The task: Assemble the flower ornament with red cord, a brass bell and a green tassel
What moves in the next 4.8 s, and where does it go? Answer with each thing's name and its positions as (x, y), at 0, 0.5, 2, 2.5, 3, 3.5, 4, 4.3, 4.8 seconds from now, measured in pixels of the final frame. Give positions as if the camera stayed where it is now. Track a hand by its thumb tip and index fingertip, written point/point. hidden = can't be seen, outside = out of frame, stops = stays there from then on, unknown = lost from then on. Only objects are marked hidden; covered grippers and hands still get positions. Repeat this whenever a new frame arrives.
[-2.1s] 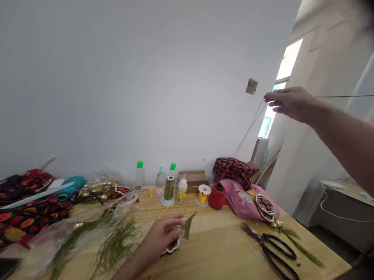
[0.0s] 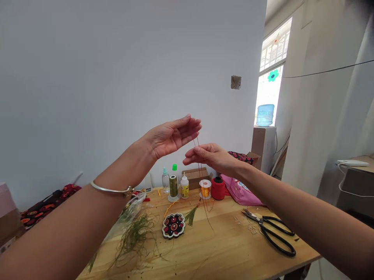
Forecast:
red cord: (198, 148) (178, 157) (184, 228) (179, 225) (180, 223) (196, 219) (183, 219) (181, 222) (179, 221)
left hand: (190, 118)/(193, 119) (139, 138)/(139, 136) (181, 226)/(183, 236) (177, 223)/(177, 230) (178, 227)/(177, 233) (178, 240)/(179, 237) (177, 222)/(182, 216) (177, 224)/(180, 230) (176, 221)/(179, 224)
right hand: (196, 148)/(188, 158) (201, 164)/(202, 172) (183, 206)/(176, 213) (179, 223)/(184, 235) (180, 221)/(178, 226) (186, 213)/(186, 217) (182, 218)/(182, 225) (183, 219)/(182, 224) (178, 223)/(175, 224)

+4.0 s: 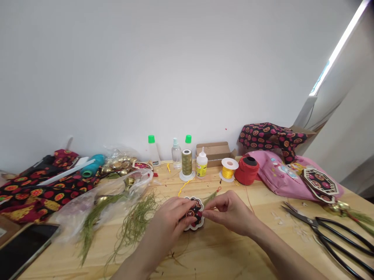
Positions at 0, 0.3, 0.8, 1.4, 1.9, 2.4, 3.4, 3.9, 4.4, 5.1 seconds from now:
flower-shaped fabric ornament: (192, 213) (191, 213) (191, 213) (193, 214) (190, 208) (197, 218) (198, 220) (196, 217) (189, 212) (187, 213)
red cord: (203, 212) (200, 215) (196, 212) (204, 206) (205, 208) (211, 219) (213, 225) (208, 225) (204, 219) (200, 220)
left hand: (194, 216)/(200, 207) (193, 218)/(197, 224) (193, 214)/(196, 217) (196, 236)/(197, 219) (189, 214)/(194, 218) (195, 227)/(199, 231) (196, 230)/(200, 233) (194, 226)/(198, 230) (190, 217)/(192, 205) (204, 223)/(206, 223)
right hand: (202, 212)/(201, 219) (203, 213)/(200, 218) (195, 216)/(191, 216) (205, 207)/(199, 210) (209, 209)/(204, 213) (215, 219)/(209, 223) (214, 225)/(209, 231) (209, 226)/(206, 229) (207, 218)/(204, 222) (202, 216)/(202, 221)

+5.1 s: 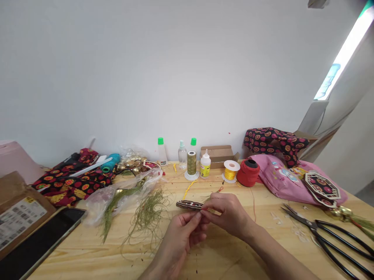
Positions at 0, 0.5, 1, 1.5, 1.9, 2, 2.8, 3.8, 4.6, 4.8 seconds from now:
flower-shaped fabric ornament: (191, 205) (185, 223) (194, 221) (188, 212) (188, 212) (188, 212) (186, 198) (180, 208) stops
red cord: (202, 212) (197, 237) (213, 233) (225, 228) (224, 226) (224, 222) (225, 219) (248, 220) (238, 221) (235, 216)
black-handled scissors: (325, 236) (325, 236) (325, 236) (325, 236) (325, 236) (325, 236) (325, 236) (325, 236) (359, 242) (321, 271)
left hand: (205, 213)/(207, 214) (198, 241)/(199, 252) (219, 221)/(217, 209) (213, 234)/(219, 238) (211, 232)/(213, 234) (210, 227)/(212, 230) (203, 214)/(209, 214) (254, 220)/(249, 231) (247, 222)/(240, 232) (243, 215)/(237, 226)
right hand: (203, 209)/(203, 213) (201, 236)/(192, 227) (210, 228)/(210, 238) (238, 224)/(233, 232) (243, 223)/(244, 238) (245, 219)/(244, 234) (253, 222)/(248, 237) (291, 215)/(280, 210) (338, 233)/(319, 209) (306, 255)/(292, 256)

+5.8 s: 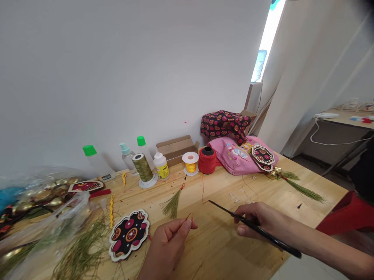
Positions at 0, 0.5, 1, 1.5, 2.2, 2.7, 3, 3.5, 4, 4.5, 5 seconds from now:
red cord: (189, 218) (193, 219) (194, 225) (197, 228) (181, 252) (182, 275) outside outside outside outside outside
black-handled scissors: (254, 227) (255, 209) stops
left hand: (193, 219)/(197, 230) (199, 222)/(201, 228) (199, 228)/(202, 253) (200, 231)/(212, 242) outside outside outside (208, 277)/outside outside outside/(179, 277) outside
right hand: (236, 230)/(239, 232) (220, 229)/(214, 211) (198, 224)/(198, 236) (204, 230)/(199, 239) (230, 245)/(228, 248) outside outside (226, 265)/(223, 278) outside outside outside

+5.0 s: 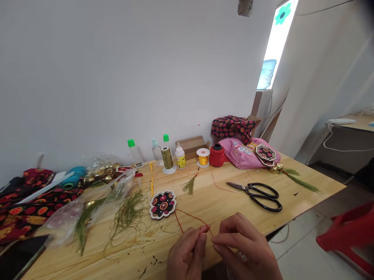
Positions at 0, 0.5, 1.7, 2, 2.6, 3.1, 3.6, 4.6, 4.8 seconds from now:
red cord: (196, 220) (191, 225) (216, 218) (212, 211) (202, 192) (204, 189) (206, 188) (207, 195) (204, 196)
black-handled scissors: (255, 193) (255, 193) (255, 193) (255, 193) (253, 183) (237, 206) (239, 205) (255, 188) (255, 188)
right hand: (217, 242)/(212, 243) (223, 242)/(216, 241) (221, 217)/(213, 220) (227, 205)/(222, 206) (261, 190)/(254, 177) (237, 217)/(230, 189) (230, 215)/(229, 194) (216, 202)/(209, 188) (218, 197)/(210, 189)

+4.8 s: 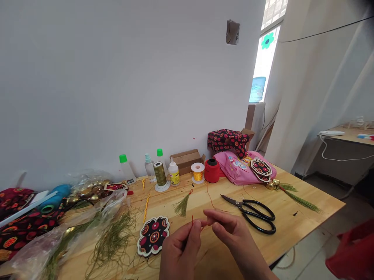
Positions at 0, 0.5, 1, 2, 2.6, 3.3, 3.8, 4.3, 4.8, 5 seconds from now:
flower-shaped fabric ornament: (154, 236) (154, 236) (154, 236) (154, 236) (154, 236) (149, 216) (162, 195) (158, 208) (166, 218) (178, 222)
red cord: (196, 223) (200, 226) (198, 227) (207, 234) (195, 227) (123, 226) (182, 217) (183, 215) (192, 214) (188, 221)
left hand: (202, 222)/(208, 226) (204, 226)/(206, 225) (203, 228)/(206, 227) (216, 233)/(218, 262) (203, 233)/(206, 239) (153, 217)/(167, 212) (152, 208)/(153, 202) (150, 209)/(149, 208) (165, 228)/(169, 229) (170, 236)/(174, 243)
right hand: (211, 225)/(203, 213) (209, 221)/(205, 225) (206, 224)/(200, 230) (215, 238)/(202, 233) (194, 224)/(193, 228) (137, 195)/(156, 200) (199, 229)/(213, 236) (200, 214)/(203, 223) (199, 196)/(201, 203) (192, 196)/(194, 206)

